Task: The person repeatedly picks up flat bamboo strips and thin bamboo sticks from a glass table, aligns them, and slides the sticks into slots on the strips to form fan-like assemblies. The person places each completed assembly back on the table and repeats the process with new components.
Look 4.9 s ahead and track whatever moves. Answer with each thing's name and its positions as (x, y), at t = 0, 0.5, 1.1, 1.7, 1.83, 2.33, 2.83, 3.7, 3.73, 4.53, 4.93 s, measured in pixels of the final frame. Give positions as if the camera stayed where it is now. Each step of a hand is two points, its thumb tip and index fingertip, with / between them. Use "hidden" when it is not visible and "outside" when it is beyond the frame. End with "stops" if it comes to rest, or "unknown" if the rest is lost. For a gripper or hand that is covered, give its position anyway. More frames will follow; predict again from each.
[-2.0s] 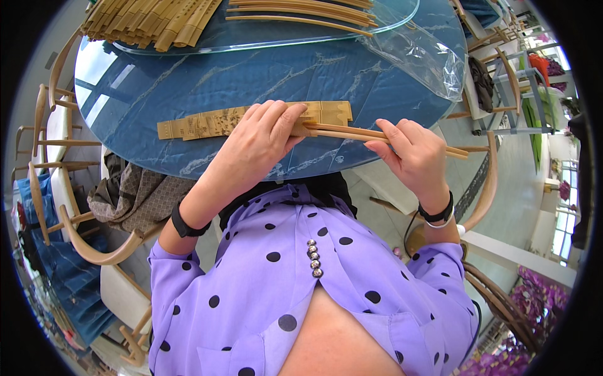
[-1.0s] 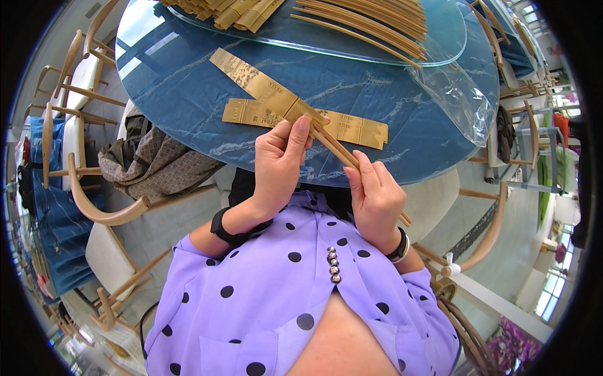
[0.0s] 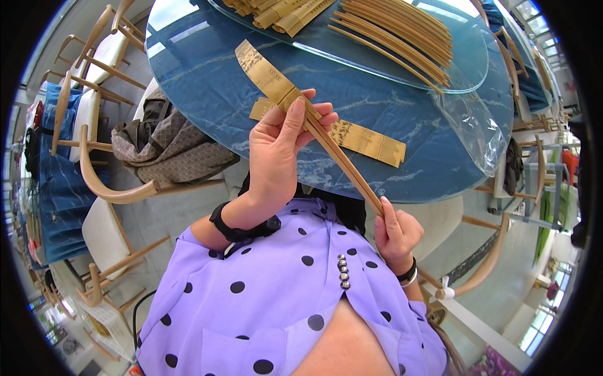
gold printed paper chopstick sleeve: (271, 83) (279, 85) (281, 92) (283, 89) (284, 89) (284, 90) (284, 91) (295, 103) (295, 103) (290, 96) (294, 100)
pair of bamboo chopsticks: (346, 166) (348, 164) (348, 166) (350, 166) (350, 166) (357, 172) (369, 179) (376, 187) (376, 187) (379, 178) (386, 183)
right hand: (375, 213)/(382, 196) (373, 208)/(380, 190) (372, 208)/(379, 190) (372, 206)/(379, 188) (371, 205)/(378, 186) (370, 200)/(376, 181) (372, 195)/(378, 175) (370, 191)/(377, 172) (370, 191)/(378, 172) (377, 188)/(385, 180) (379, 187)/(387, 179)

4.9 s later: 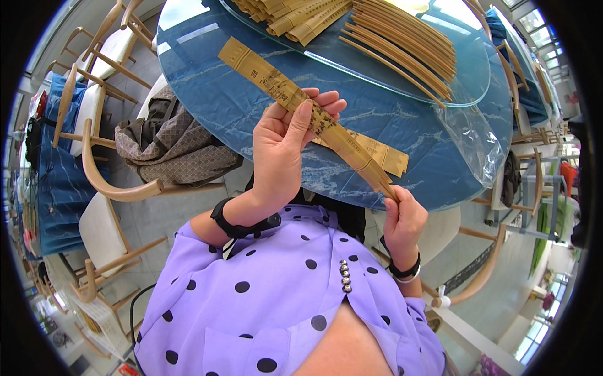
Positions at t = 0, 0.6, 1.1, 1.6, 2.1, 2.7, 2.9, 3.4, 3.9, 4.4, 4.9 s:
gold printed paper chopstick sleeve: (307, 108) (312, 114) (310, 117) (315, 124) (312, 124) (310, 119) (306, 122) (306, 125) (308, 123) (311, 113) outside
pair of bamboo chopsticks: (389, 192) (390, 191) (389, 194) (393, 203) (386, 204) (363, 197) (349, 202) (338, 210) hidden hidden hidden
right hand: (383, 195)/(390, 188) (383, 193)/(392, 183) (379, 196)/(394, 170) (376, 199)/(395, 171) (377, 203)/(394, 173) (354, 197)/(370, 159) (352, 208)/(366, 173) (340, 218)/(354, 210) (333, 210)/(346, 201) (332, 206)/(327, 187) (362, 188)/(374, 163)

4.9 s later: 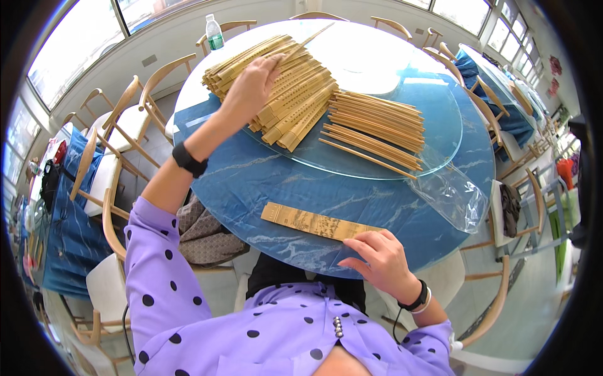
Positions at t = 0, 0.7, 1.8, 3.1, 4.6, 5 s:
gold printed paper chopstick sleeve: (297, 49) (248, 48) hidden hidden hidden hidden
gold printed paper chopstick sleeve: (325, 226) (325, 226) (325, 226) (328, 226) (321, 223) (305, 233)
pair of bamboo chopsticks: (369, 157) (365, 153) (361, 151) (387, 232) (364, 221) (359, 222)
left hand: (273, 73)/(279, 59) (251, 54)/(247, 46) (258, 188)/(256, 171) (324, 236)/(330, 214) (335, 229)/(333, 219) (349, 259)/(358, 232)
right hand: (343, 262)/(349, 241) (382, 177)/(387, 170) (375, 162)/(381, 157) (384, 246)/(392, 245) (364, 243)/(360, 243) (362, 248)/(356, 253)

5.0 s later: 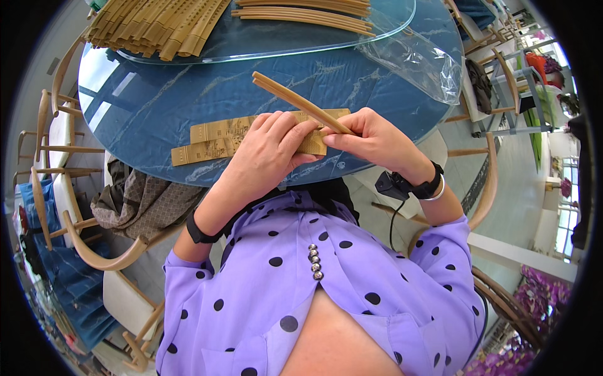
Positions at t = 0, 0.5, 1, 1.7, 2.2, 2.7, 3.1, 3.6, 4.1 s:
gold printed paper chopstick sleeve: (245, 144) (245, 137) (245, 142) (234, 136) (233, 135) (236, 118) (203, 115) (202, 112) (197, 111)
pair of bamboo chopsticks: (306, 106) (312, 101) (311, 105) (384, 133) (381, 139) (378, 137) (325, 151) (315, 152) (310, 147)
left hand: (314, 160)/(314, 121) (315, 159)/(314, 123) (312, 156)/(313, 129) (299, 146)/(298, 113) (300, 147)/(300, 115) (293, 141)/(282, 110) (237, 122)/(263, 126) (235, 121)/(259, 118) (233, 117)/(259, 113)
right hand: (325, 141)/(320, 149) (320, 145)/(317, 142) (319, 144)/(319, 141) (380, 143)/(393, 127) (373, 150)/(384, 128) (370, 142)/(374, 123) (322, 158)/(328, 136) (313, 163)/(316, 138) (354, 170)/(355, 155)

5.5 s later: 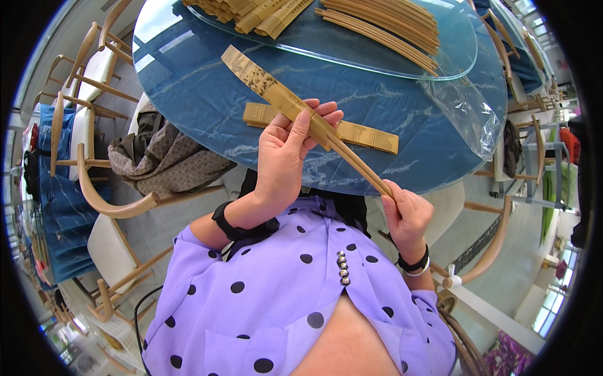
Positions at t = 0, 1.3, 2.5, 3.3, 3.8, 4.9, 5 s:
gold printed paper chopstick sleeve: (278, 95) (290, 98) (306, 117) (299, 109) (285, 104) (291, 110) (294, 112)
pair of bamboo chopsticks: (354, 161) (366, 169) (380, 185) (380, 181) (365, 181) (376, 185) (380, 186)
left hand: (302, 108)/(319, 101) (304, 106)/(319, 98) (289, 102)/(308, 96) (280, 92)/(301, 85) (257, 81)/(279, 76) (265, 85)/(290, 79) (270, 89)/(295, 84)
right hand: (381, 193)/(388, 181) (379, 190)/(385, 178) (376, 187)/(381, 177) (388, 182)/(389, 194) (365, 196)/(379, 194) (371, 193)/(378, 192) (370, 192)/(377, 191)

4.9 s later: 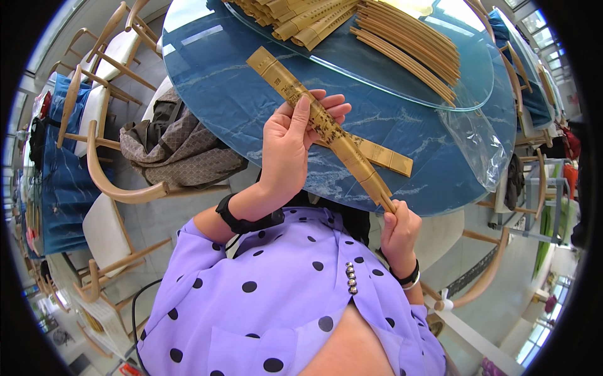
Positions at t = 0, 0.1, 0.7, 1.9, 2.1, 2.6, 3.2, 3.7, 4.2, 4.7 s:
gold printed paper chopstick sleeve: (320, 122) (323, 125) (328, 131) (324, 128) (326, 126) (335, 116) (345, 92) (384, 95) outside outside
pair of bamboo chopsticks: (387, 203) (390, 205) (395, 206) (364, 206) hidden hidden hidden hidden hidden hidden
left hand: (300, 95)/(323, 93) (304, 99)/(327, 98) (302, 100)/(326, 99) (315, 101)/(332, 99) (323, 102)/(337, 99) (338, 106)/(353, 111) (350, 99)/(361, 100) (375, 119)/(384, 128) outside outside
right hand: (382, 210)/(387, 210) (382, 210)/(387, 209) (381, 207)/(385, 206) (361, 213)/(381, 204) (359, 214)/(370, 207) (342, 207)/(355, 194) (336, 196)/(344, 182) (356, 182)/(362, 165) (369, 185)/(390, 166) (406, 163)/(415, 162)

